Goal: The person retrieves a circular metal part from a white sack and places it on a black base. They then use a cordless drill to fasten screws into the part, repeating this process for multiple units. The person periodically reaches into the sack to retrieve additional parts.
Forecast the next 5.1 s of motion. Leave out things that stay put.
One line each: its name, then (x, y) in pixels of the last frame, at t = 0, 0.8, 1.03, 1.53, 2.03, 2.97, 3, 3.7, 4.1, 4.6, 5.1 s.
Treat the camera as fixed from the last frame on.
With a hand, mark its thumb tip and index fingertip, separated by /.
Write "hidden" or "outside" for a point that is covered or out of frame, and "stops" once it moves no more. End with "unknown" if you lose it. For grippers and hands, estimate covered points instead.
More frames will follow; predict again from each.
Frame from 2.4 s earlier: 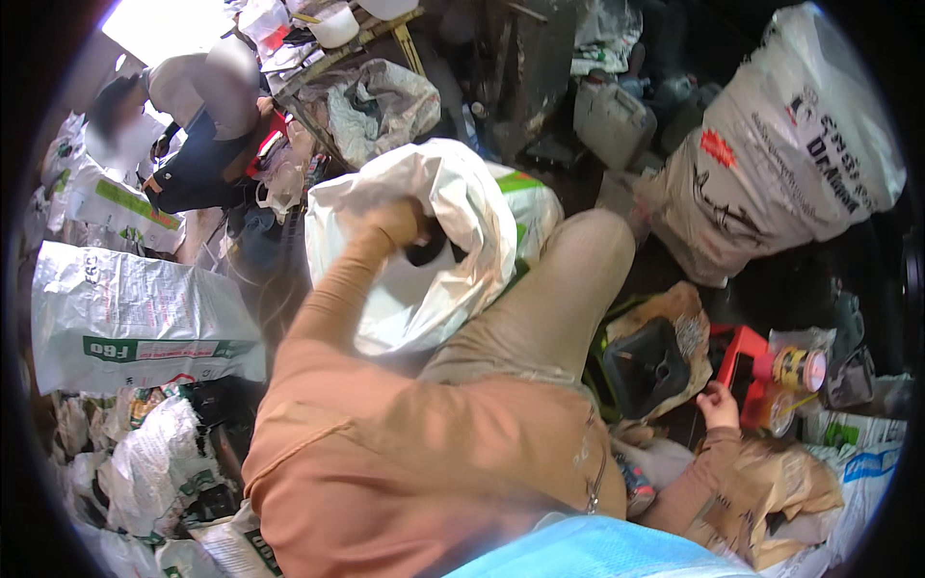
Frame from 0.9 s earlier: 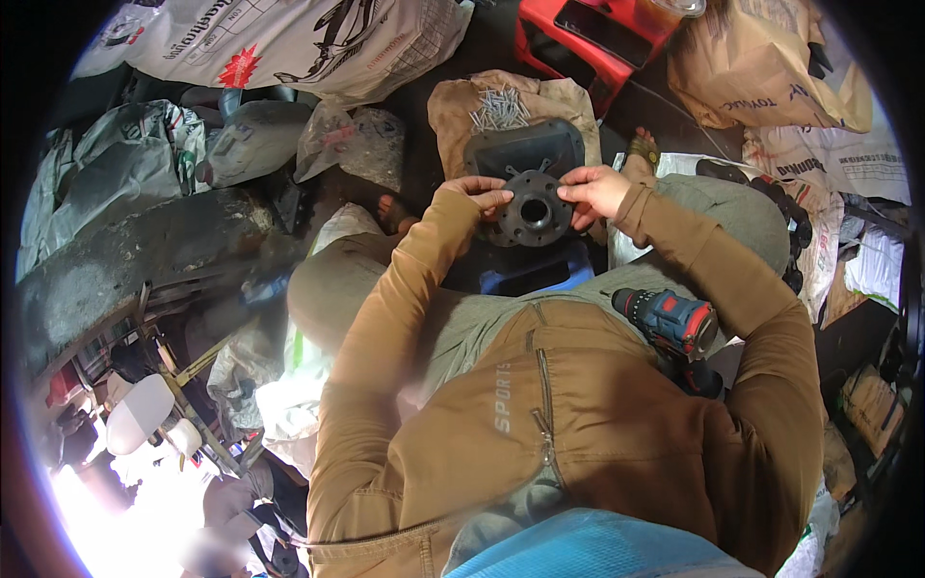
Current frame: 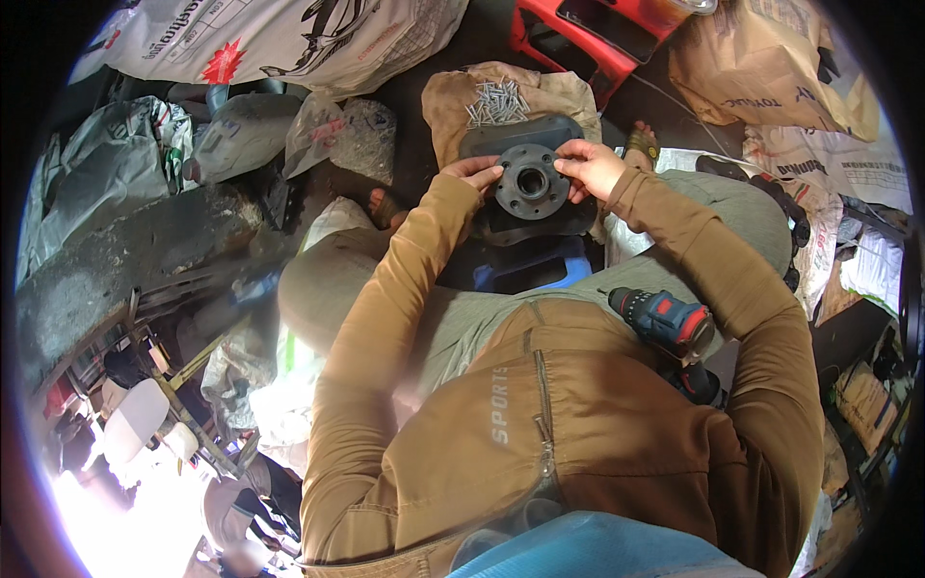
blue and red cordless drill: (666, 319) (666, 319) (666, 319) (666, 319) (666, 319) (669, 327) (669, 326) (760, 387) (736, 378) (715, 336) (628, 177)
small silver screw: hidden hidden hidden hidden hidden hidden hidden (558, 161) (560, 188) (569, 194) hidden
left hand: (502, 169)/(503, 162) (498, 168)/(503, 161) (499, 169)/(502, 161) (497, 170)/(501, 163) (501, 168)/(502, 159) (491, 113)/(495, 109) (492, 112)/(495, 108) (541, 207)/(537, 191) (534, 228)/(539, 218) (541, 229)/(550, 211) (574, 211)/(531, 124)
right hand: (552, 163)/(550, 159) (554, 167)/(551, 163) (554, 166)/(550, 163) (553, 164)/(550, 161) (554, 164)/(550, 160) (674, 380)/(686, 333) (671, 376)/(685, 331) (712, 398)/(723, 336) (711, 397)/(709, 347) (717, 373)/(716, 323) (680, 235)/(660, 186)

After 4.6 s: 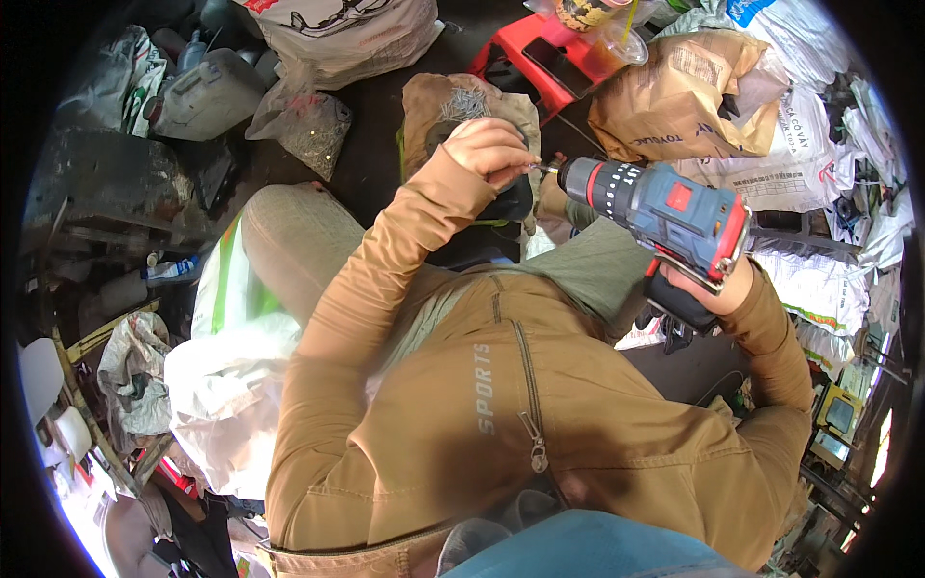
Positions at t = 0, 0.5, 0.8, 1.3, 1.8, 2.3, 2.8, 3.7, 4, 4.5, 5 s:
blue and red cordless drill: (671, 211) (594, 141) (583, 138) (579, 142) (576, 144) (562, 135) (683, 229) (664, 202) (664, 201) (614, 148) (559, 131)
small silver screw: (532, 165) hidden hidden hidden hidden hidden (474, 148) stops
small silver screw: hidden hidden hidden hidden hidden hidden hidden (525, 125) (528, 126) (502, 139) hidden
left hand: (519, 177)/(534, 156) (516, 199)/(493, 124) (510, 194)/(495, 132) (511, 196)/(497, 134) (513, 195)/(500, 134) (511, 193)/(498, 132) (447, 110)/(441, 104) (503, 111)/(512, 121) (510, 114)/(521, 127) (449, 172)/(433, 126) (488, 191)/(488, 146)
right hand: (666, 278)/(660, 234) (620, 189)/(602, 161) (606, 177)/(594, 157) (601, 163)/(586, 149) (591, 161)/(581, 153) (596, 169)/(585, 152) (669, 290)/(667, 279) (639, 268)/(637, 244) (639, 268)/(637, 241) (625, 211)/(612, 181) (585, 172)/(565, 151)

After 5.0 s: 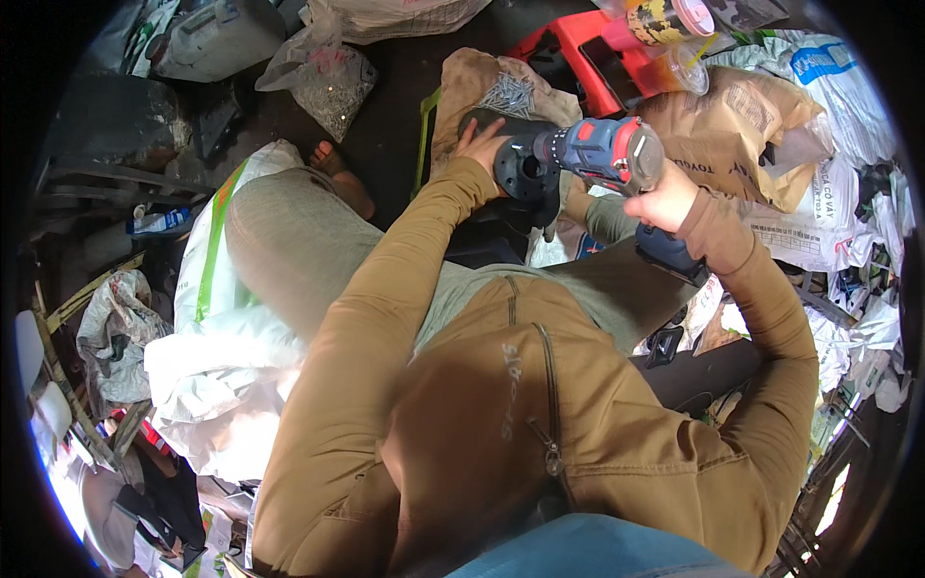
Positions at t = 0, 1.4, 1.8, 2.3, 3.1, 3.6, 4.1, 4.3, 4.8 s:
blue and red cordless drill: (610, 153) (607, 151) (592, 144) (696, 197) (709, 273) (701, 252) (699, 254) (692, 250) (653, 219)
small silver screw: hidden hidden hidden hidden (532, 92) (578, 133) (584, 133) (581, 131) (557, 196)
left hand: (513, 189)/(522, 140) (518, 190)/(526, 141) (519, 188)/(525, 142) (491, 162)/(503, 128) (536, 105)/(542, 102) (566, 119)/(573, 132) (572, 121)/(586, 134) (565, 120)/(589, 141) (494, 191)/(494, 121)
right hand: (629, 208)/(612, 178) (622, 172)/(601, 161) (603, 165)/(593, 156) (683, 265)/(681, 238) (672, 329)/(677, 313) (657, 313)/(662, 294) (656, 310)/(661, 289) (653, 303)/(663, 277) (659, 280)/(656, 257)

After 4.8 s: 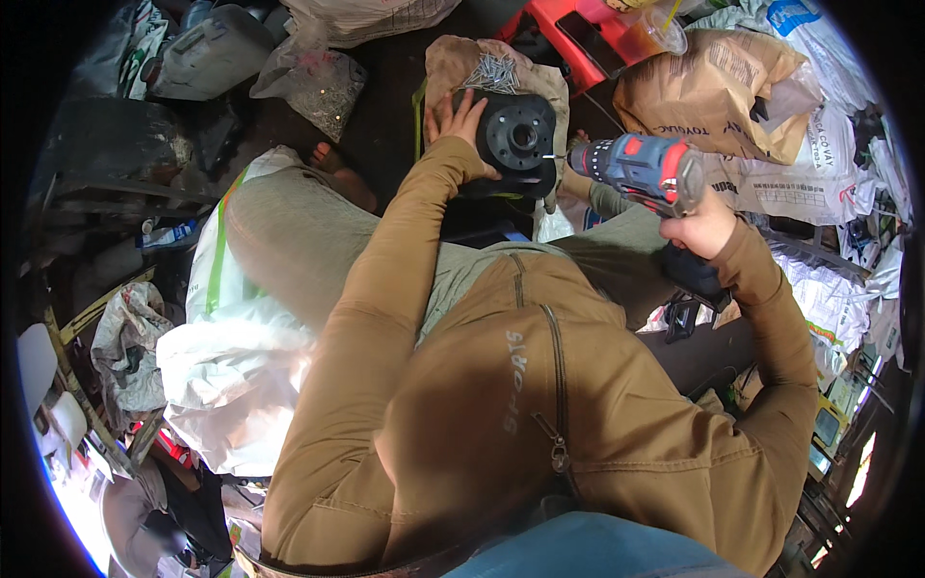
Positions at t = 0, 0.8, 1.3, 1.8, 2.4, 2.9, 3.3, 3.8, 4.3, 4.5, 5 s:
blue and red cordless drill: (646, 169) (612, 160) (608, 166) (601, 160) (729, 241) (703, 208) (693, 183) (698, 190) (687, 183) (696, 184) (695, 192)
small silver screw: hidden hidden hidden hidden hidden (512, 67) (535, 97) (553, 108) (558, 109) stops
left hand: (491, 169)/(482, 102) (515, 159)/(512, 116) (515, 163)/(511, 117) (506, 160)/(505, 114) (480, 87)/(469, 80) (500, 68)/(509, 56) (534, 108)/(542, 73) (540, 111)/(534, 57) (537, 113)/(543, 63) (540, 113)/(546, 62) (542, 121)/(557, 70)
right hand: (662, 229)/(656, 207) (628, 192)/(619, 181) (639, 188)/(629, 183) (642, 201)/(627, 166) (693, 297)/(697, 276) (667, 268)/(671, 234) (654, 244)/(654, 216) (665, 244)/(666, 221) (659, 247)/(669, 193) (660, 249)/(672, 193) (674, 242)/(678, 209)

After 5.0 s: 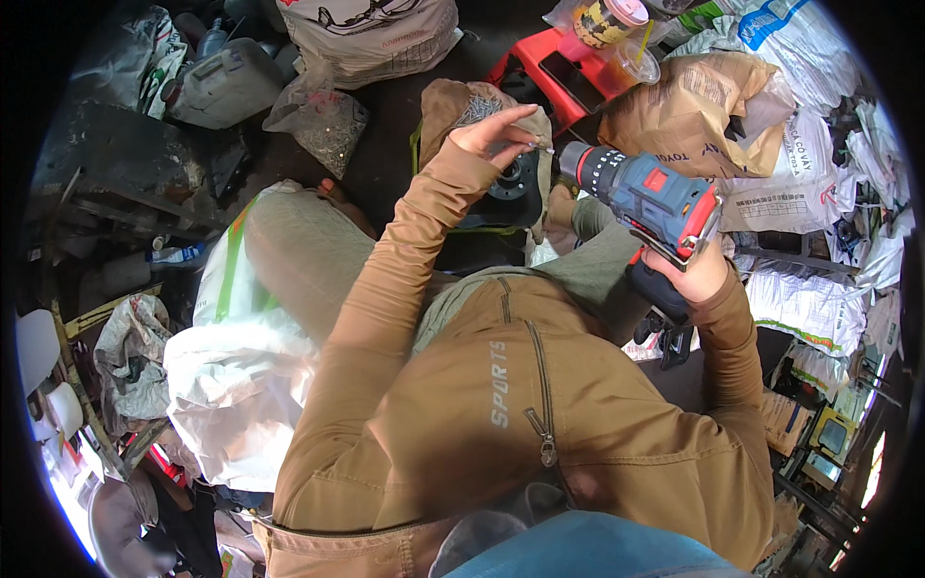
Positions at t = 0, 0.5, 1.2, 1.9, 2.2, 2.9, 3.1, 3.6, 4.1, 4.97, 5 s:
round black flange disc: (510, 175) (510, 175) (510, 175) (510, 175) (510, 175) (491, 122) (526, 123) (679, 251) hidden hidden hidden
black square plastic base: (503, 192) (503, 192) (503, 192) (503, 192) (503, 192) (489, 122) (537, 129) (693, 235) hidden hidden hidden
blue and red cordless drill: (655, 197) (583, 181) (533, 165) (523, 160) (512, 162) (693, 326) (623, 303) (645, 254) stops
small silver screw: hidden hidden hidden hidden hidden (458, 105) (491, 100) (666, 206) hidden hidden hidden
small silver screw: hidden hidden hidden hidden hidden (509, 94) (547, 97) (692, 247) hidden hidden hidden
small silver screw: hidden hidden hidden hidden hidden (539, 142) (582, 154) (718, 302) hidden hidden hidden
small silver screw: (539, 144) (503, 180) (493, 184) hidden hidden (477, 150) (506, 152) (651, 252) hidden hidden hidden
left hand: (524, 153)/(535, 106) (474, 208)/(472, 135) (506, 190)/(503, 148) (509, 189)/(506, 149) (508, 192)/(505, 148) (487, 141)/(472, 96) (527, 148)/(524, 100) (667, 249)/(721, 215) (513, 74)/(551, 10) unknown
right hand: (647, 251)/(648, 220) (617, 238)/(601, 199) (579, 205)/(568, 192) (586, 208)/(583, 200) (581, 211)/(572, 186) (652, 343)/(645, 318) (598, 329)/(594, 298) (706, 266)/(695, 242) (676, 285)/(685, 273) (594, 170)/(583, 160) (594, 169)/(583, 159)

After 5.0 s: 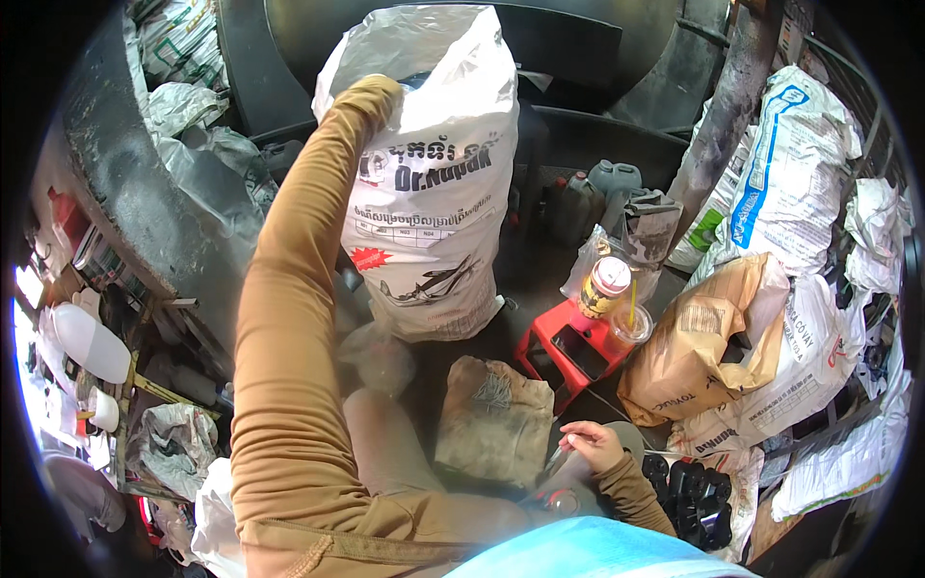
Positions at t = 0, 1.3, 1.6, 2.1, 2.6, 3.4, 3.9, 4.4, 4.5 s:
black square plastic base: hidden (380, 18) (468, 267) (489, 446) (492, 447) (480, 452) stops
round black flange disc: hidden hidden hidden hidden hidden hidden hidden (280, 545) (261, 546)
left hand: (405, 118)/(393, 114) outside (441, 232)/(452, 180) (477, 451)/(495, 430) (486, 452)/(497, 420) (325, 498)/(314, 486) (326, 497)/(317, 485) (260, 551)/(256, 532) (243, 557)/(235, 535)
right hand: (570, 438)/(562, 431) (574, 440)/(565, 433) (595, 439)/(586, 430) unknown

